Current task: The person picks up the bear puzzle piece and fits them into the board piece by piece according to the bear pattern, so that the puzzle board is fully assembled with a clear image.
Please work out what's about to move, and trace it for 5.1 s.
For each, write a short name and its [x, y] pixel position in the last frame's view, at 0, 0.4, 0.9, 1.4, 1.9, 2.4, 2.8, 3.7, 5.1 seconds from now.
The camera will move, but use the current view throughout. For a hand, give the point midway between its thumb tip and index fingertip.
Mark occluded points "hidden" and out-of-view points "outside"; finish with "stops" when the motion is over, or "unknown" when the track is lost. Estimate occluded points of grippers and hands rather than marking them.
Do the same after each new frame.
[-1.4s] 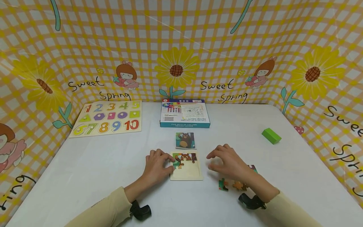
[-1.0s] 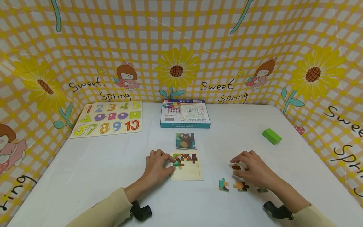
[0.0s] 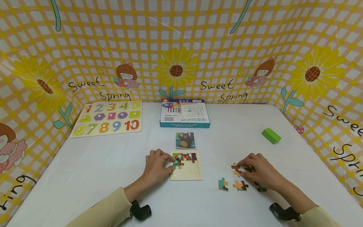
brown and tan bear-chest puzzle piece: [237, 170] [232, 169] [208, 165] [192, 164] [185, 164] stops
right hand: [248, 168] [243, 168] [220, 165] [205, 163] [199, 163] [198, 164] [198, 164] [198, 164] [242, 160]

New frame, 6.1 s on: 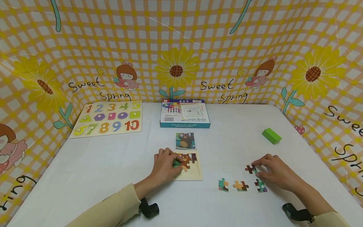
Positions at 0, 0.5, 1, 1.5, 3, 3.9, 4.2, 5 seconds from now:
dark brown and teal edge puzzle piece: [251, 169] [250, 167] [231, 162] [204, 162] [194, 164] stops
right hand: [262, 170] [262, 168] [243, 161] [217, 161] [206, 164] stops

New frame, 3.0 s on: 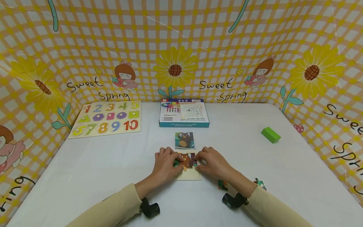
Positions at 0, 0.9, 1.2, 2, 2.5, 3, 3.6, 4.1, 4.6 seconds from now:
left hand: [193, 163] [199, 163] [199, 163] [183, 169] stops
right hand: [205, 164] [205, 163] [206, 164] [206, 164] [206, 164] [206, 164] [231, 178] [235, 186] [236, 186]

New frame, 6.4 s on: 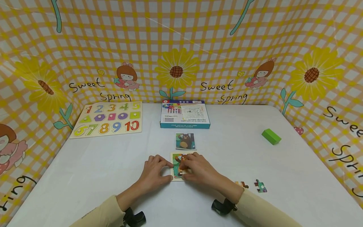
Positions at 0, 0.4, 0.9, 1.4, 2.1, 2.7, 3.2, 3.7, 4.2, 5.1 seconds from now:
tan and brown bear-belly puzzle piece: [242, 185] [242, 185] [242, 185] [242, 185] [242, 185] [242, 185] [242, 185] [241, 187] [241, 186] [218, 175]
right hand: [192, 172] [191, 173] [191, 173] [191, 173] [191, 173] [206, 169] [240, 178] [249, 186] [252, 185] [230, 173]

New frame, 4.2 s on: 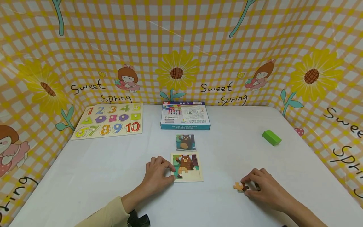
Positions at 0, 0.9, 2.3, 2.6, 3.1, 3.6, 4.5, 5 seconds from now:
tan and brown bear-belly puzzle piece: [241, 187] [218, 175] [186, 172] stops
left hand: [184, 173] [184, 173] [184, 173] [184, 173] [189, 173] stops
right hand: [252, 186] [230, 174] [200, 173] [199, 173] [199, 173] [199, 173] [200, 173] [210, 171]

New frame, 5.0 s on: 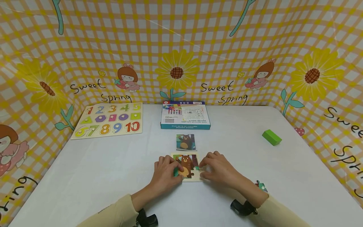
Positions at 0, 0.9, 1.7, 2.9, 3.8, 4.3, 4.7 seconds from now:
teal and purple corner puzzle piece: [262, 186] [262, 186] [261, 187] [226, 173] [197, 173] stops
right hand: [210, 171] [260, 181] [270, 188] [237, 174] [210, 173] stops

